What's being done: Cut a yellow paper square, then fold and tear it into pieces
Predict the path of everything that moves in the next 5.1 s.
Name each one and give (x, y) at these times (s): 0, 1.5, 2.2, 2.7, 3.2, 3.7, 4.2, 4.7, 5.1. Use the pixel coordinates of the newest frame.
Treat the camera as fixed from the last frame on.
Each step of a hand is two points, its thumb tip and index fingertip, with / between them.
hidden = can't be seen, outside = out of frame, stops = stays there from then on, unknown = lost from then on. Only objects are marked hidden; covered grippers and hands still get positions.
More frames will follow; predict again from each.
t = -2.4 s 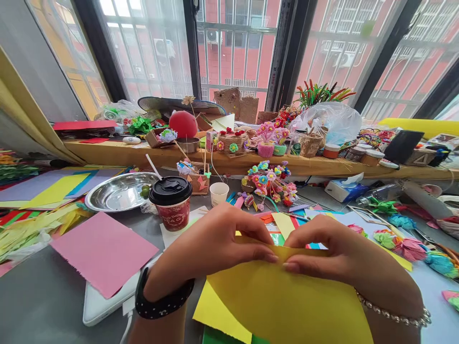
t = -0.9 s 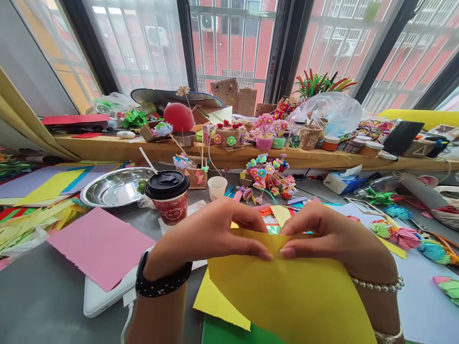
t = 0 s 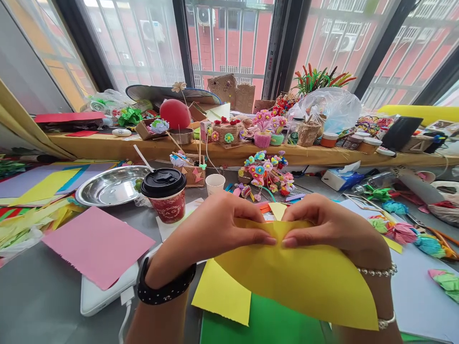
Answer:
yellow paper sheet with a small tear: (293, 270) (269, 272) (267, 253) (268, 252) (255, 158) (261, 195) (266, 215) (273, 216) (275, 216)
left hand: (277, 242)/(261, 243) (250, 237)/(240, 244) (250, 226)/(242, 236) (252, 224)/(243, 234) (235, 171)/(233, 180) (239, 177)/(216, 140) (245, 192)/(249, 199) (255, 194)/(255, 202) (265, 194)/(260, 202)
right hand: (284, 248)/(283, 245) (289, 259)/(302, 244) (281, 237)/(291, 236) (284, 237)/(291, 237) (289, 182)/(283, 173) (273, 186)/(274, 196) (272, 201)/(270, 206) (276, 200)/(269, 204) (275, 197)/(267, 201)

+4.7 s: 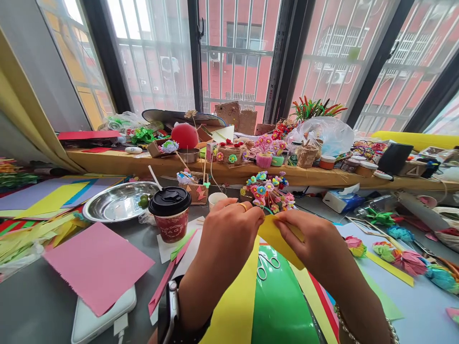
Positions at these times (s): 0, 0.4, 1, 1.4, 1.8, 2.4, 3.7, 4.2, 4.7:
yellow paper sheet with a small tear: (276, 239) (278, 239) (275, 238) (277, 246) (276, 247) (277, 261) (278, 270) (275, 267) (273, 267)
left hand: (259, 216)/(258, 224) (268, 217)/(264, 224) (260, 217)/(264, 227) (261, 219)/(264, 231) (259, 223)/(263, 235) (261, 229)/(262, 239) (258, 232)/(262, 244) (262, 229)/(263, 240) (260, 228)/(261, 241)
right hand: (279, 223)/(272, 226) (277, 220)/(270, 223) (276, 219)/(267, 225) (276, 222)/(268, 229) (278, 226)/(269, 234) (274, 230)/(268, 242) (273, 230)/(270, 247) (272, 228)/(265, 239) (270, 228)/(263, 242)

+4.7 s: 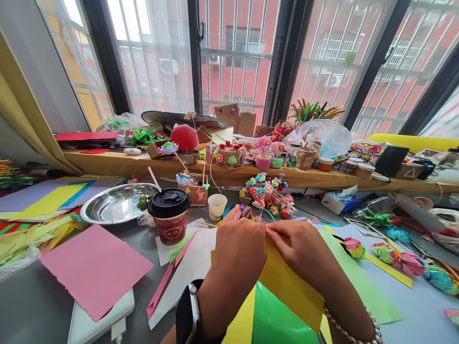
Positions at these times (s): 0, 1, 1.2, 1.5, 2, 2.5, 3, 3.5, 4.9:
yellow paper sheet with a small tear: (274, 269) (268, 269) (267, 295) (272, 306) (269, 307) (273, 310) (276, 293) (277, 303) (275, 284)
left hand: (261, 230)/(262, 244) (264, 237)/(264, 243) (269, 253)/(266, 259) (277, 264)/(271, 266) (271, 259)/(269, 264) (277, 263)/(273, 269) (272, 246)/(272, 254) (275, 252)/(274, 258) (270, 259)/(257, 245)
right hand: (271, 230)/(264, 244) (272, 239)/(266, 249) (274, 258)/(278, 268) (276, 267)/(284, 278) (276, 262)/(283, 276) (280, 267)/(289, 281) (279, 252)/(279, 263) (281, 266)/(280, 266) (281, 257)/(286, 260)

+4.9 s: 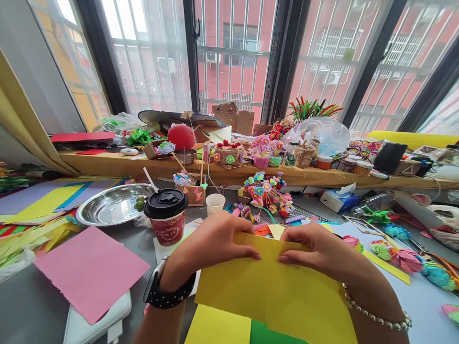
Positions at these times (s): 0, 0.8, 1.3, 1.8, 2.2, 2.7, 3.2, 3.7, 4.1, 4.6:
yellow paper sheet with a small tear: (271, 285) (271, 303) (272, 304) (275, 308) (276, 309) (274, 311) (268, 308) (270, 304) (271, 303) (274, 288)
left hand: (265, 259)/(253, 245) (271, 280)/(254, 270) (273, 274)/(245, 262) (277, 273)/(254, 270) (278, 272)/(256, 270) (278, 284)/(256, 274) (264, 291)/(245, 271) (264, 283)/(248, 269) (267, 283)/(247, 266) (257, 259)/(249, 253)
right hand: (277, 257)/(282, 260) (273, 271)/(281, 273) (273, 267)/(285, 272) (277, 268)/(289, 273) (277, 267)/(287, 273) (277, 272)/(283, 274) (278, 279)/(295, 274) (281, 270)/(288, 269) (282, 270)/(290, 269) (285, 261)/(290, 259)

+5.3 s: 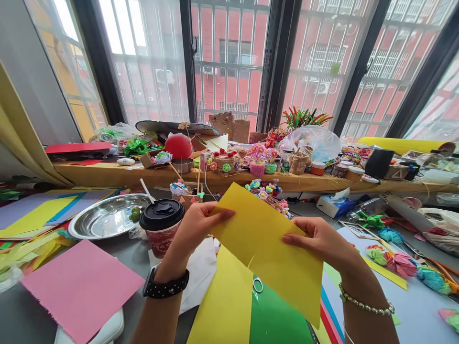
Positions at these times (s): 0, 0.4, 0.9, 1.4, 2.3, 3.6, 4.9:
yellow paper sheet with a small tear: (269, 247) (265, 244) (252, 220) (255, 228) (261, 216) (276, 197) (267, 203)
left hand: (236, 214)/(235, 214) (230, 212)/(229, 210) (231, 196)/(239, 191) (251, 206)/(253, 200) (253, 216)/(257, 214) (253, 207)/(249, 205) (243, 205)/(239, 202)
right hand: (283, 239)/(282, 239) (278, 237)/(278, 236) (270, 219)/(270, 219) (266, 222)/(264, 225) (277, 209)/(275, 210) (284, 204)/(285, 200) (299, 201)/(297, 196)

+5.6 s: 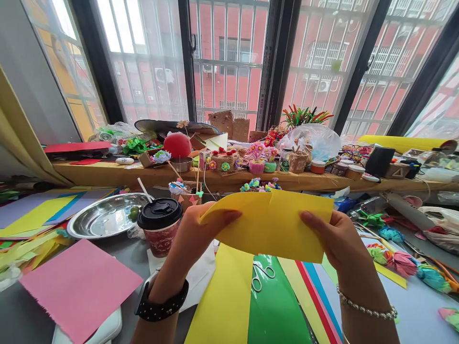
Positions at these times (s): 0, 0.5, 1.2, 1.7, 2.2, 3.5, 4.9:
yellow paper sheet with a small tear: (268, 224) (270, 221) (269, 215) (268, 213) (265, 214) (265, 209) (236, 202)
left hand: (237, 215)/(236, 215) (236, 213)/(235, 217) (237, 208)/(235, 219) (239, 208)/(236, 216) (235, 210)/(232, 215) (239, 207)/(236, 206) (235, 197)/(229, 188)
right hand: (301, 211)/(300, 210) (300, 208)/(300, 208) (300, 207)/(298, 204) (299, 204)/(299, 203) (295, 208)/(295, 207) (294, 205)/(295, 203) (276, 210)/(273, 208)

